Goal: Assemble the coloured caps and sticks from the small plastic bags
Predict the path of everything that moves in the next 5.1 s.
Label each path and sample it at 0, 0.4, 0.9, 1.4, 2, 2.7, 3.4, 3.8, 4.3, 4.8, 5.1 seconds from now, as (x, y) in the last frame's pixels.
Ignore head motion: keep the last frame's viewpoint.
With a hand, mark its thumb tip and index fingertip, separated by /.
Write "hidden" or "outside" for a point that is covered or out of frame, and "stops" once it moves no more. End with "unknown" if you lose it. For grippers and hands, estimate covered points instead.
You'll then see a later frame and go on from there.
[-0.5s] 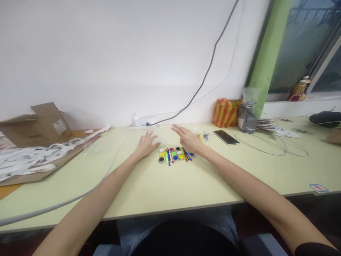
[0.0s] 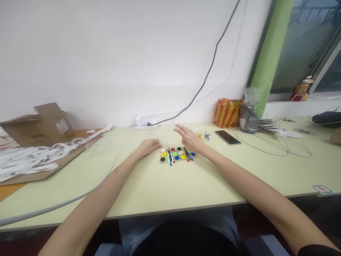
blue plastic stick: hidden hidden hidden hidden hidden (189, 127) (182, 136) (185, 140) (190, 135) (196, 134) (198, 140)
blue round cap: hidden hidden hidden hidden hidden (192, 131) (180, 143) (182, 143) hidden hidden hidden
left hand: (161, 146)/(161, 144) (152, 135)/(155, 134) (152, 144)/(153, 139) (152, 144)/(154, 140) (155, 135)/(155, 128) (167, 141)/(174, 133) (180, 146)/(177, 143) (182, 150)/(179, 147) (183, 153)/(182, 153) (180, 144)/(179, 137) (162, 134)/(163, 128)
right hand: (186, 139)/(173, 130) (191, 137)/(180, 127) (193, 135)/(190, 130) (192, 139)/(187, 139) (190, 133)/(189, 136) (190, 131)/(191, 131) (182, 141)/(183, 140) (180, 144)/(183, 144) (189, 140)/(191, 141) (188, 138)/(188, 140) (196, 144)/(196, 145)

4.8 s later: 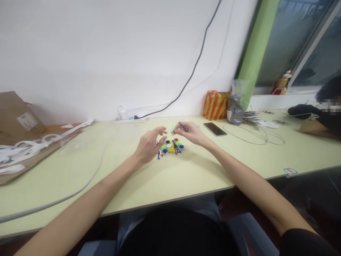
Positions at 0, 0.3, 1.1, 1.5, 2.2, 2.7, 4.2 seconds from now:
blue plastic stick: (183, 127) (186, 134) (191, 141) (194, 145) (195, 145) (195, 145) hidden
left hand: (166, 138)/(166, 131) (148, 128)/(150, 122) (145, 128)/(144, 122) (148, 130)/(147, 123) stops
right hand: (175, 132)/(175, 134) (184, 138)/(184, 139) (186, 132)/(186, 137) (188, 138)/(191, 142) (184, 142)/(183, 141) (188, 144)/(187, 141) (184, 147)/(183, 149)

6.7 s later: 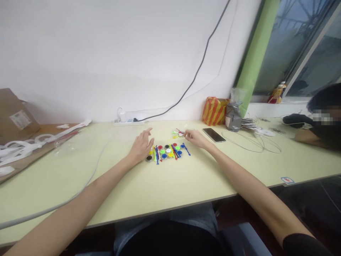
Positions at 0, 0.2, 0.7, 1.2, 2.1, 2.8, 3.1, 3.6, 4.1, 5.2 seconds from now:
yellow plastic stick: hidden (176, 133) (169, 122) (163, 137) hidden hidden hidden (165, 141) (168, 151) (187, 132)
yellow round cap: (175, 137) (175, 137) (169, 125) (159, 140) hidden hidden hidden (165, 143) hidden (165, 146)
left hand: (153, 138)/(152, 129) (152, 139)/(152, 129) (157, 140)/(157, 128) (163, 141)/(163, 140) (164, 147)/(162, 150) (171, 149)/(166, 150) (169, 152)/(163, 153) (168, 148)/(164, 150) (165, 149)/(164, 153) (164, 148)/(161, 152)
right hand: (187, 138)/(184, 138) (178, 135)/(175, 134) (170, 125)/(171, 127) (164, 143)/(164, 138) (165, 146)/(164, 150) (171, 143)/(171, 147) (166, 152)/(170, 150) (166, 142)/(169, 144) (165, 145)/(168, 146) (185, 135)/(190, 141)

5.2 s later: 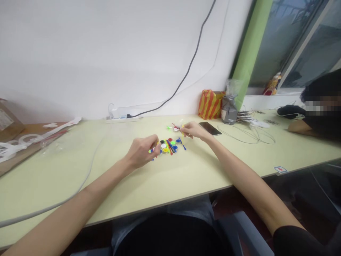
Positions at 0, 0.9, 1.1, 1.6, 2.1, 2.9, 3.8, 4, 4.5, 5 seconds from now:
yellow plastic stick: (182, 127) (190, 139) (191, 143) (189, 143) (187, 144) (186, 143) hidden hidden hidden hidden
yellow round cap: (158, 142) hidden hidden hidden hidden hidden (159, 142) (162, 138) (171, 137) (176, 136)
left hand: (157, 144)/(154, 148) (159, 145)/(155, 149) (159, 145)/(156, 149) (160, 145)/(156, 149) (160, 145)/(156, 149) (161, 145)/(156, 149) (165, 146)/(155, 147) (164, 144)/(161, 138) (157, 140)/(161, 133) (157, 141)/(161, 134)
right hand: (180, 130)/(185, 135) (186, 141)/(188, 141) (187, 141)/(189, 142) (185, 141)/(187, 143) (184, 143)/(185, 145) (185, 139)/(185, 143) (160, 141)/(164, 145) (163, 137)/(165, 141) (176, 134)/(176, 134) (177, 137)/(175, 138)

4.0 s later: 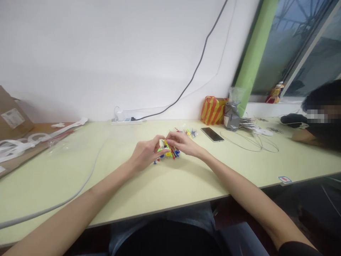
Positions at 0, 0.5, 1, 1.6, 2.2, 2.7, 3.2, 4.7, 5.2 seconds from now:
yellow round cap: (165, 142) (174, 141) (179, 140) stops
white plastic stick: hidden hidden hidden hidden hidden hidden hidden (168, 143) (184, 141)
left hand: (167, 148)/(164, 142) (161, 144)/(165, 137) (161, 145)/(165, 138) (161, 145)/(166, 138) (161, 145)/(166, 138) (161, 145)/(165, 139) (161, 145)/(166, 139) (165, 150)/(164, 152) (167, 151)/(165, 151)
right hand: (166, 141)/(169, 145) (179, 138)/(179, 139) (180, 141)/(177, 142) (180, 142)/(179, 142) (183, 146)/(182, 146) (184, 137)/(178, 136) (182, 137)/(177, 133) (171, 138)/(175, 144) (185, 139)/(187, 143)

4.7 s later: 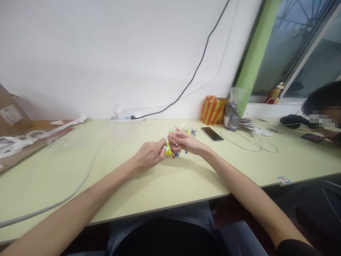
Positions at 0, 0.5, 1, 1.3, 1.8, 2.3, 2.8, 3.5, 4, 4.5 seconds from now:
white plastic stick: (168, 142) (184, 140) (188, 146) (188, 146) (187, 147) hidden hidden hidden hidden hidden
white round cap: (165, 144) (165, 146) hidden hidden hidden (166, 148) (166, 146) (183, 146) stops
left hand: (165, 149)/(164, 151) (167, 150)/(165, 149) (167, 150)/(165, 150) (167, 151)/(165, 151) (170, 152)/(165, 152) (168, 148)/(162, 148) (169, 149)/(162, 149) (163, 143)/(165, 143) stops
right hand: (172, 137)/(175, 143) (185, 138)/(187, 142) (184, 140)/(186, 144) (183, 140)/(186, 145) (182, 141)/(186, 147) (167, 145)/(167, 145) (167, 147)/(167, 145) (182, 148)/(182, 148) stops

